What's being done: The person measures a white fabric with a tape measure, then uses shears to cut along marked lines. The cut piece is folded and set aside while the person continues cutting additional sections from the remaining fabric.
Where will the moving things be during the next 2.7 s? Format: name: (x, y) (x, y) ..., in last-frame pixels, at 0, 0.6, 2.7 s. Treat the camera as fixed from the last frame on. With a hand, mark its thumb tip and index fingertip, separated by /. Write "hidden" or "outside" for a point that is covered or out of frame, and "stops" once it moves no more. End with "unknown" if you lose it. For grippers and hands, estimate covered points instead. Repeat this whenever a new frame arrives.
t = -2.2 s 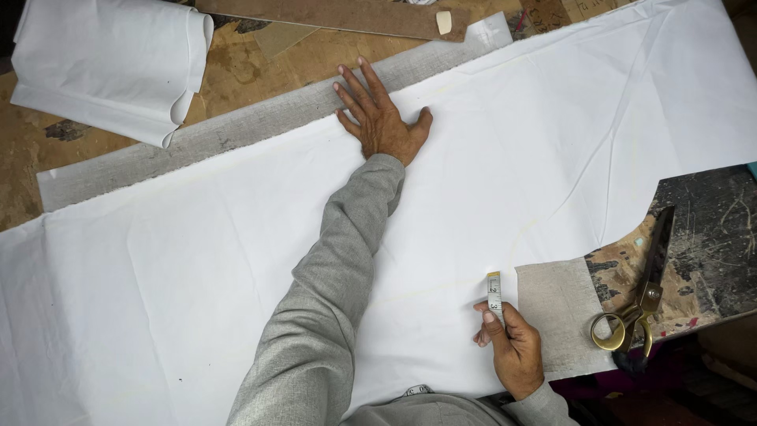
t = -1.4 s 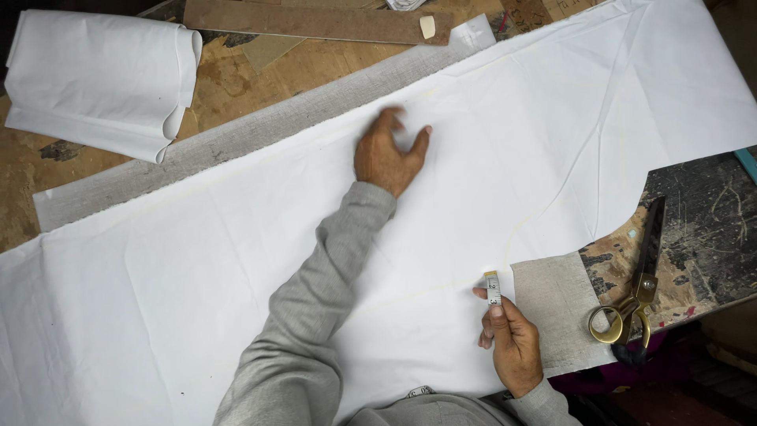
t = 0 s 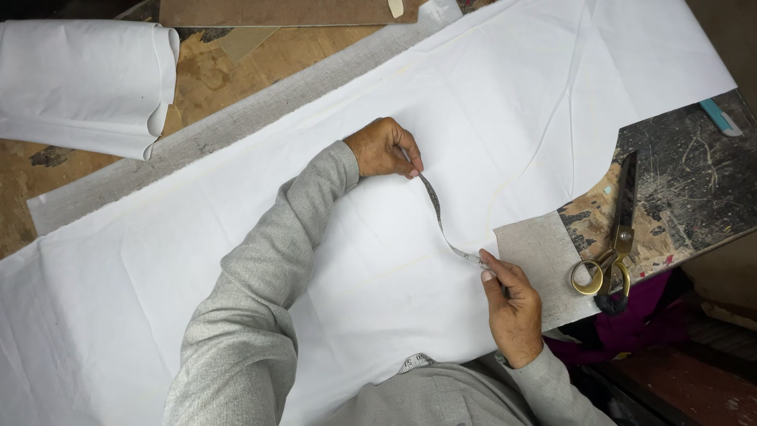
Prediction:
white tape measure: (441, 225) (440, 193) (449, 182)
left hand: (416, 175)/(419, 170) (416, 141)/(414, 136) (394, 88)/(384, 91)
right hand: (484, 276)/(480, 257) (465, 263)/(459, 248) (490, 264)/(487, 253)

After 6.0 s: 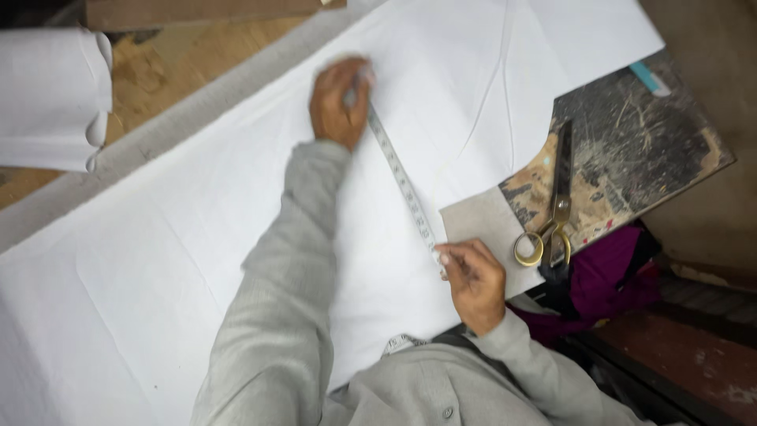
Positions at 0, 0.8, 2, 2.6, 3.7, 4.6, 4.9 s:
white tape measure: (402, 180) (636, 207) (384, 84) (178, 25) (186, 75) stops
large marked white fabric: (254, 213) (254, 213) (254, 213) (254, 213) (254, 213) (254, 213) (322, 199)
left hand: (370, 87)/(370, 71) (455, 324)/(462, 322) (407, 213)/(377, 159) (174, 12)/(160, 0) (364, 29)/(376, 11) (498, 178)/(500, 149) (511, 186)/(503, 159)

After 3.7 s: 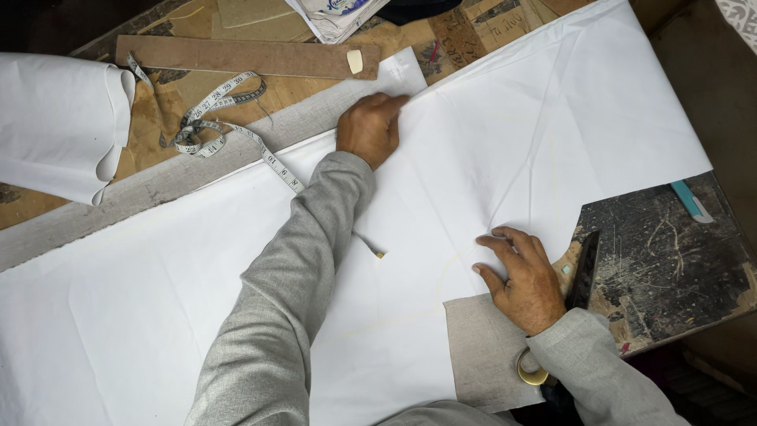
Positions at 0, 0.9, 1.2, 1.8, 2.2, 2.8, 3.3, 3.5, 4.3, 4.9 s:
brass-handled tailor shears: (576, 302) (578, 325) (577, 322) (604, 342) (598, 346) (578, 331) (572, 307) (571, 307) (569, 309) (568, 290)
large marked white fabric: (248, 260) (248, 260) (304, 297) (326, 282) (329, 283) (343, 272) (346, 262) (347, 258) (344, 256) (341, 257)
left hand: (390, 113)/(405, 98) (510, 298)/(516, 266) (523, 304)/(518, 272) (536, 287)/(536, 269) (548, 283)/(539, 265) (561, 267)/(558, 257) (563, 265)/(562, 256) (562, 263)/(561, 254) (560, 261)/(556, 253) (555, 261)/(553, 254)
right hand: (475, 271)/(481, 241) (547, 372)/(577, 358) (550, 375)/(570, 378) (609, 384)/(600, 392) (627, 389)/(602, 408) (602, 370)/(582, 386) (582, 340)/(569, 352) (577, 337)/(567, 352) (571, 338)/(568, 357) (568, 316)/(565, 339)

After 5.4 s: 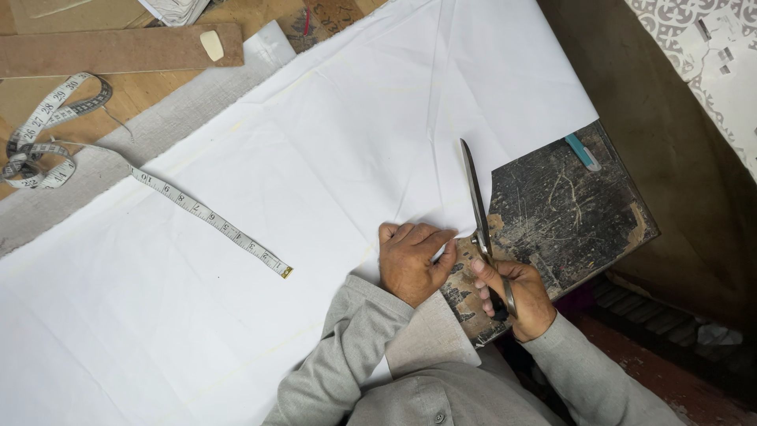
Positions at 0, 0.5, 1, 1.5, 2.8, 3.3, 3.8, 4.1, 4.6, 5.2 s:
brass-handled tailor shears: (483, 234) (484, 236) (477, 204) (475, 200) (469, 175) (469, 179) (515, 156) (538, 108) (538, 74) (522, 67)
large marked white fabric: (225, 284) (223, 277) (228, 271) (226, 268) (223, 270) (221, 274) (215, 304) (215, 304) (232, 273) (233, 272)
left hand: (455, 241)/(454, 235) (453, 239)/(450, 233) (450, 239)/(448, 232) (448, 235)/(446, 229) (445, 236)/(442, 229) (444, 241)/(443, 234) (472, 217)/(455, 206) (468, 122)/(438, 114) (441, 115)/(430, 108) (449, 110)/(429, 112)
right hand: (477, 263)/(478, 284) (473, 267)/(481, 287) (471, 231)/(472, 254) (465, 225)/(471, 246) (460, 202)/(471, 223) (457, 205)/(466, 222) (530, 179)/(547, 201) (557, 124)/(576, 136) (564, 94)/(586, 91) (550, 87)/(573, 77)

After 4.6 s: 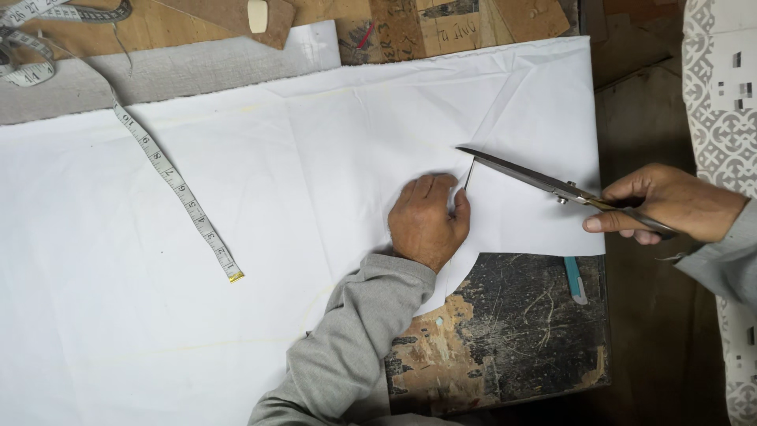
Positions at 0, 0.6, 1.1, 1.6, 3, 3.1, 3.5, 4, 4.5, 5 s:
brass-handled tailor shears: (568, 192) (555, 176) (549, 175) (517, 174) (480, 188) (478, 189) (455, 181) (443, 185) (448, 174) (435, 178)
large marked white fabric: (177, 254) (179, 254) (175, 257) (168, 258) (162, 258) stops
left hand: (458, 193)/(451, 182) (469, 192)/(449, 185) (460, 190)/(447, 181) (448, 195)/(445, 188) (413, 192)/(400, 204) (411, 190)/(400, 202) (401, 187)/(383, 144) (392, 184)/(382, 130) (392, 186)/(394, 135) (386, 183)/(392, 129)
right hand: (584, 224)/(605, 229) (574, 210)/(599, 209) (571, 213)/(601, 211) (536, 211)/(565, 211) (487, 225)/(504, 236) (484, 227)/(502, 239) (456, 212)/(464, 224) (444, 217)/(447, 232) (445, 201)/(451, 211) (429, 208)/(442, 226)

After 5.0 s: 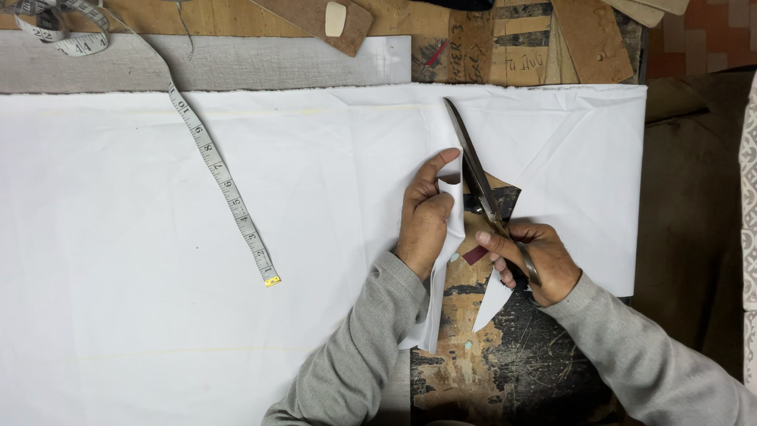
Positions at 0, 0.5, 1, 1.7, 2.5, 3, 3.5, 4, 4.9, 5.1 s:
brass-handled tailor shears: (491, 206) (474, 206) (472, 194) (467, 188) (561, 250) (613, 356) (649, 382) (562, 375) (555, 338) (541, 260)
large marked white fabric: (201, 254) (203, 252) (203, 252) (205, 255) (203, 254) outside stops
long white fabric offcut: hidden hidden hidden (577, 188) (577, 188) (584, 187) (616, 231) (283, 261) (200, 291) (216, 266)
left hand: (448, 207)/(459, 154) (444, 208)/(456, 153) (432, 205)/(452, 151) (436, 208)/(452, 152) (491, 215)/(475, 170) (582, 151)/(560, 92) (647, 228)/(641, 187) outside outside outside
right hand: (483, 236)/(491, 253) (466, 237)/(468, 257) (472, 215)/(469, 246) (462, 209)/(465, 243) (568, 280)/(567, 300) (600, 394)/(599, 403) outside (546, 415)/(548, 416) (526, 365)/(541, 391) (526, 293)/(542, 319)

